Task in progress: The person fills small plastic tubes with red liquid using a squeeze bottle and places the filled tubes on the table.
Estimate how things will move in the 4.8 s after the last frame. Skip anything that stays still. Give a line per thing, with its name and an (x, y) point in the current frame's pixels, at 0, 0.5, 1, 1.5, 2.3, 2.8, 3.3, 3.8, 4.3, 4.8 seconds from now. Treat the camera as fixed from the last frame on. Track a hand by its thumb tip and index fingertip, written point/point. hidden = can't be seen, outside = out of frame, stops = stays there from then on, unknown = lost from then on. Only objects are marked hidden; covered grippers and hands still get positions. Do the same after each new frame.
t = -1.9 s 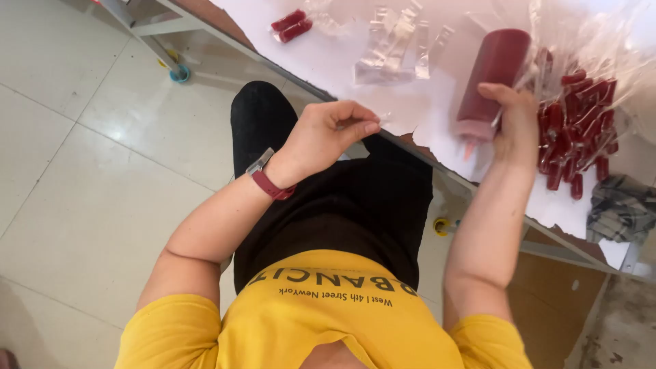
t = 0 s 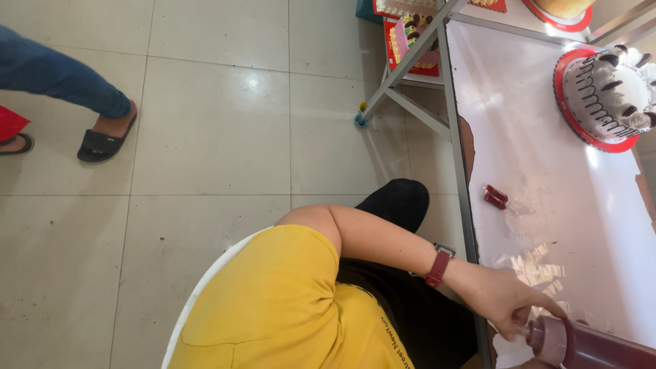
squeeze bottle of red liquid: hidden (636, 368) outside outside outside outside outside outside outside outside
small clear plastic tube: (519, 331) (533, 345) (549, 361) (529, 357) (527, 343) (525, 340) (527, 348) stops
left hand: (518, 343)/(567, 315) (531, 357)/(566, 323) (554, 360)/(579, 323) (537, 355)/(563, 328) (530, 342)/(551, 326) (524, 338)/(552, 327) (527, 343)/(557, 333) (529, 347)/(561, 334) (532, 348)/(562, 332) (535, 346)/(565, 331)

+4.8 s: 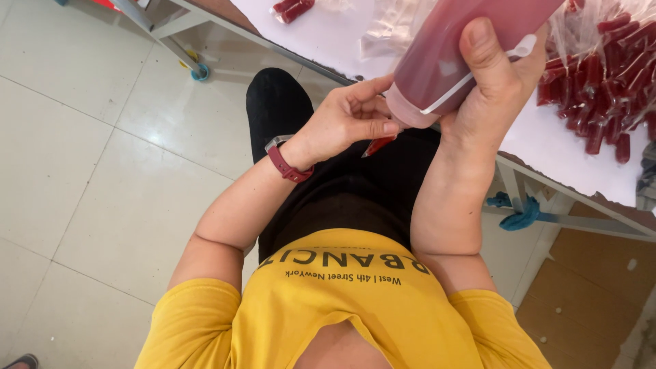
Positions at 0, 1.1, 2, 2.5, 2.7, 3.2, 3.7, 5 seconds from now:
squeeze bottle of red liquid: (463, 43) (513, 62) (533, 60) stops
small clear plastic tube: (380, 144) (299, 53) (296, 29) stops
small clear plastic tube: hidden hidden hidden hidden (387, 29) (334, 55) (355, 70) (390, 98)
left hand: (391, 128)/(404, 77) (318, 37)/outside (388, 20)/(378, 17) unknown
right hand: (481, 34)/outside (517, 48)/(521, 45) (530, 76)/(589, 63) (463, 51)/(516, 12) (387, 44)/(391, 24) (398, 82)/(395, 79) (452, 77)/(452, 75) (404, 100)/(398, 87)

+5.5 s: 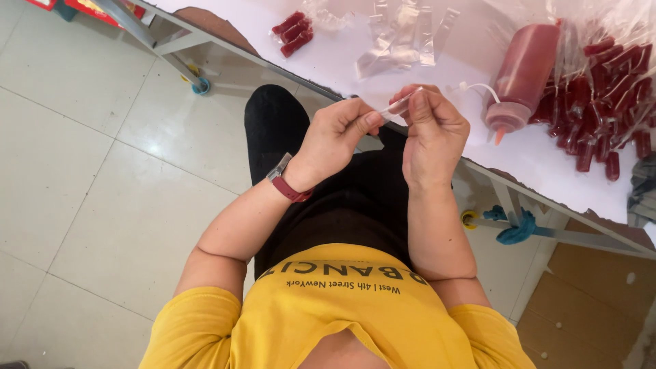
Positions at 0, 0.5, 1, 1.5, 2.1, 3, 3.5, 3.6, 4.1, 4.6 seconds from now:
squeeze bottle of red liquid: (524, 74) (524, 74) (524, 74) (524, 74) (524, 74) (556, 65) (549, 76) (546, 75) (502, 72) (474, 65)
small clear plastic tube: (396, 106) (404, 110) (369, 129) (408, 111) (343, 161) (383, 116) (375, 130) (376, 130) (368, 134) (351, 160)
left hand: (377, 119)/(377, 123) (376, 119)/(380, 127) (382, 133)/(391, 117) (385, 146)/(394, 143) (368, 110)/(379, 107) (381, 121)/(384, 112) (382, 140)/(383, 125) (383, 140)/(385, 125) (387, 141)/(388, 124) (395, 137)/(393, 91)
right hand: (416, 98)/(407, 96) (441, 91)/(435, 94) (379, 111)/(389, 103) (443, 75)/(445, 80) (360, 126)/(376, 99) (572, 69)/(544, 36) (581, 97)/(562, 47) (574, 99)/(559, 49) (481, 85)/(507, 49) (485, 62)/(477, 41)

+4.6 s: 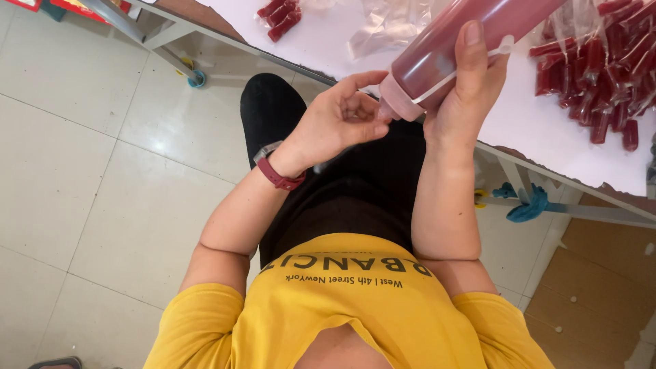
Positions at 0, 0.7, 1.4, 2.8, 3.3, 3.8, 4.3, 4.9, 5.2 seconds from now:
squeeze bottle of red liquid: (466, 41) (468, 45) (467, 44) (436, 48) (442, 44) (444, 42) (443, 36) (450, 32) (449, 35)
small clear plastic tube: (343, 152) (343, 160) (356, 147) (359, 138) (363, 137) (365, 139) (365, 139) (364, 139) (360, 146)
right hand: (477, 38)/(470, 14) (476, 42)/(476, 16) (474, 41)/(490, 11) (423, 43)/outside (429, 38)/outside (432, 33)/outside (435, 27)/outside (445, 24)/outside (455, 18)/outside

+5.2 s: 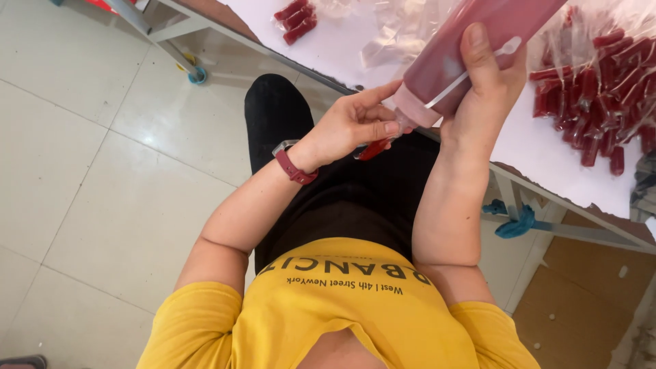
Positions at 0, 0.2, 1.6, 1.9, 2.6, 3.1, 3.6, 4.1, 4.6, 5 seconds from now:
squeeze bottle of red liquid: (472, 49) (472, 47) (517, 54) stops
small clear plastic tube: (375, 148) (370, 149) (275, 17) stops
small clear plastic tube: hidden hidden hidden outside (343, 64) (341, 84) (327, 115) (368, 81) (381, 88) (391, 84)
right hand: (480, 33)/(493, 8) (504, 25)/(479, 20) (576, 107)/outside (468, 59)/(522, 21) (358, 63)/(353, 69) (363, 93)/(361, 92) (372, 101)/(378, 68) (381, 70)/(376, 70) (390, 75)/(394, 82) (402, 72)/(403, 68)

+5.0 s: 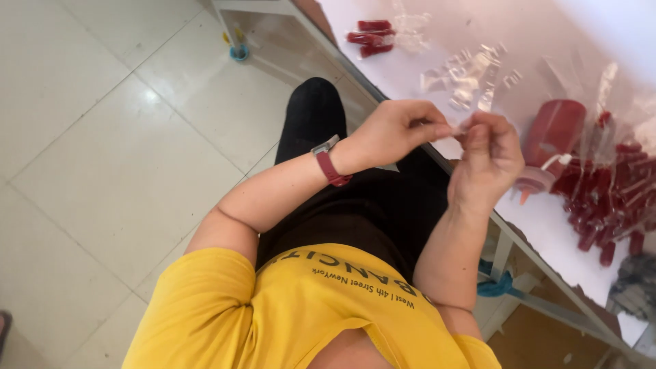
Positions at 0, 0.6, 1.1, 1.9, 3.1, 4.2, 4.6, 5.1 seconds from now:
small clear plastic tube: (458, 131) (459, 128) (464, 134) (434, 135) (450, 126) (492, 150) (445, 126) (438, 116)
left hand: (448, 132)/(445, 127) (447, 134)/(445, 140) (443, 126)/(438, 143) (440, 135)/(444, 131) (439, 131)/(442, 126) (424, 177)/(427, 174) (427, 154)/(447, 114) (431, 120)/(439, 119)
right hand: (475, 125)/(473, 121) (488, 120)/(482, 123) (528, 125)/(519, 126) (450, 123)/(458, 113) (475, 116)/(470, 113) (581, 129)/(581, 126) (449, 132)/(454, 126) (542, 159)/(624, 150)

